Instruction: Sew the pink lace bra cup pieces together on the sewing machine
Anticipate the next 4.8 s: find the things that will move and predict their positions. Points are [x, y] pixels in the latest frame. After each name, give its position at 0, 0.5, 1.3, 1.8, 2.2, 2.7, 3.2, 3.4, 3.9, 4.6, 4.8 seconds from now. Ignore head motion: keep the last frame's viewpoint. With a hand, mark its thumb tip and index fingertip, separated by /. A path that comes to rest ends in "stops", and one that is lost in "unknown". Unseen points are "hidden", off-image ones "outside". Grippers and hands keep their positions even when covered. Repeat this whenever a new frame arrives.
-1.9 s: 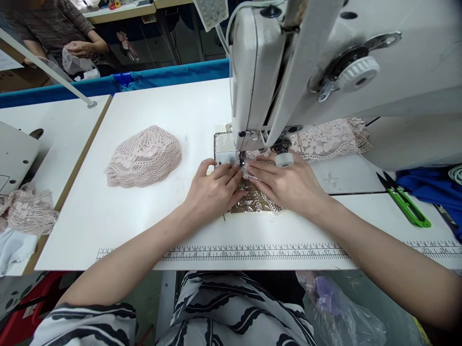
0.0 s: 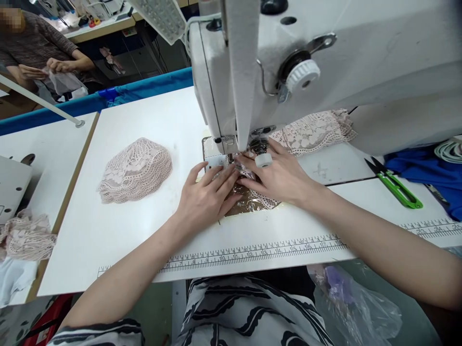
pink lace bra cup piece: [251, 181] [251, 187] [215, 169] [215, 169] [215, 169] [215, 169] [212, 171] [211, 170] [218, 169] [223, 170] [223, 170]
left hand: [237, 191]/[240, 173] [235, 194]/[239, 183] [232, 189]/[233, 183] [238, 194]/[237, 177] [237, 195]/[235, 177] [238, 196]/[236, 177] [230, 192]/[231, 195] [230, 188]/[230, 190] [231, 187]/[231, 180] [224, 171]/[231, 166] [229, 169]/[231, 168]
right hand: [240, 175]/[237, 161] [265, 161]/[250, 164] [254, 175]/[237, 181] [255, 173]/[240, 174] [255, 173]/[240, 173] [252, 175]/[239, 173] [248, 182]/[232, 182] [243, 175]/[235, 182] [240, 173]/[236, 176] [238, 164]/[234, 163] [238, 164]/[235, 163]

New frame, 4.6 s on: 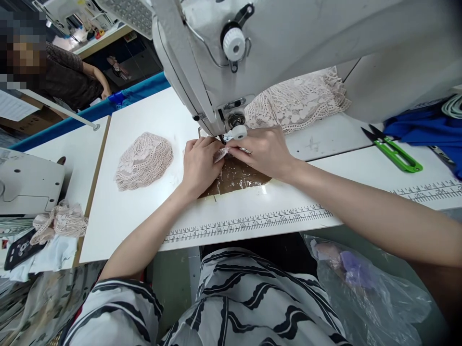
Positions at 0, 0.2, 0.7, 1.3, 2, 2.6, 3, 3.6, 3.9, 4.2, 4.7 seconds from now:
pink lace bra cup piece: [217, 153] [217, 153] [210, 153] [207, 152] [206, 151] [205, 151] [204, 148] stops
left hand: [219, 154]/[225, 149] [223, 152]/[225, 150] [223, 168]/[231, 160] [223, 169]/[229, 158] [221, 165]/[230, 155] [220, 167]/[232, 158] [219, 164]/[230, 156] [219, 167]/[230, 160] [220, 166]/[228, 158] [221, 168]/[227, 163] [218, 164]/[225, 157]

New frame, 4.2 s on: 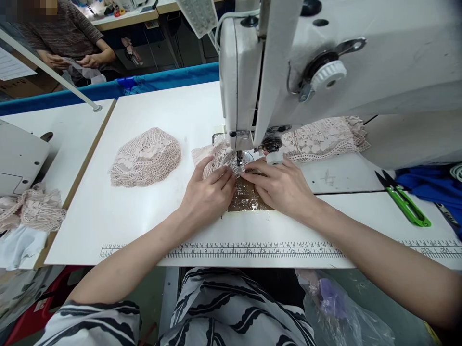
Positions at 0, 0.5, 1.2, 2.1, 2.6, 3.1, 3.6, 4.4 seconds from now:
pink lace bra cup piece: [219, 159] [219, 156] [213, 148] [207, 156] [191, 207] [204, 207] [228, 219] [228, 217]
left hand: [234, 184]/[240, 179] [232, 179]/[238, 172] [227, 170]/[230, 160] [192, 177]/[202, 181] [197, 190]/[204, 191] [198, 181]/[202, 176] [195, 197]/[204, 186] [201, 193]/[208, 182]
right hand: [259, 176]/[242, 176] [257, 173]/[242, 169] [258, 170]/[246, 168] [253, 171]/[243, 173] [248, 175]/[234, 176] [235, 222]/[228, 192] [279, 224]/[265, 229] [271, 219]/[261, 215]

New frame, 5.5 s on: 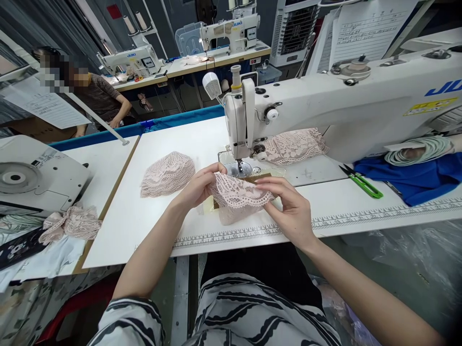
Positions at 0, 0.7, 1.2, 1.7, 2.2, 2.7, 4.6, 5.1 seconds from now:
pink lace bra cup piece: [239, 196] [246, 206] [258, 215] [242, 215] [243, 213] [248, 212] [251, 204] [253, 205]
left hand: [219, 183]/[222, 177] [226, 202]/[228, 197] [249, 204]/[252, 183] [248, 189]/[239, 193] [245, 190]/[236, 187] [243, 190]/[246, 187] [238, 191]/[246, 186] [242, 192]/[246, 192]
right hand: [264, 198]/[255, 188] [273, 193]/[260, 195] [251, 196]/[246, 196] [256, 201]/[253, 188] [259, 195]/[259, 181] [263, 190]/[266, 174] [269, 306]/[258, 317] [265, 187]/[265, 179]

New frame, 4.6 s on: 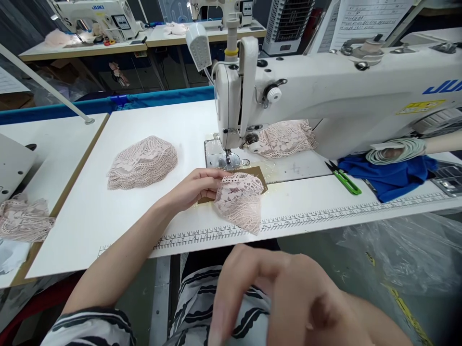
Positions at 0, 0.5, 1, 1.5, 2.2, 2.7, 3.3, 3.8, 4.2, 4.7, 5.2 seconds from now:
pink lace bra cup piece: [239, 200] [241, 201] [234, 204] [240, 209] [242, 210] [236, 206] stops
green thread snips: [344, 179] [344, 179] [344, 179] [340, 181] [344, 175] [262, 196] [256, 188] stops
left hand: [225, 185]/[234, 179] [230, 186]/[234, 186] [238, 193]/[233, 198] [237, 196]/[234, 200] [230, 198]/[226, 201] [241, 182]/[237, 184] stops

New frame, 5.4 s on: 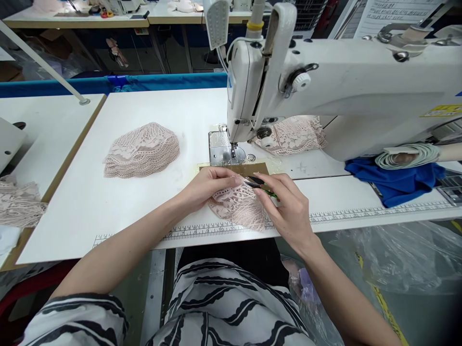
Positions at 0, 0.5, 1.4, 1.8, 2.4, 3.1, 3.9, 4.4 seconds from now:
pink lace bra cup piece: [238, 204] [238, 204] [236, 205] [238, 206] [235, 208] [237, 210] [242, 213] [234, 210]
green thread snips: [262, 185] [262, 186] [266, 190] [264, 189] [262, 190] [271, 182] [289, 175] [314, 178]
left hand: [246, 181]/[242, 183] [245, 181]/[242, 183] [246, 180]/[240, 183] [246, 180]/[246, 181] [245, 186]/[246, 186] [249, 192]/[246, 197] [252, 193]/[239, 196] [251, 195]/[237, 199]
right hand: [259, 189]/[253, 175] [259, 189]/[254, 175] [244, 189]/[250, 184] [254, 183]/[249, 186] [257, 185]/[249, 188] [257, 183]/[260, 188] [274, 174]/[275, 183] [295, 178]/[299, 185]

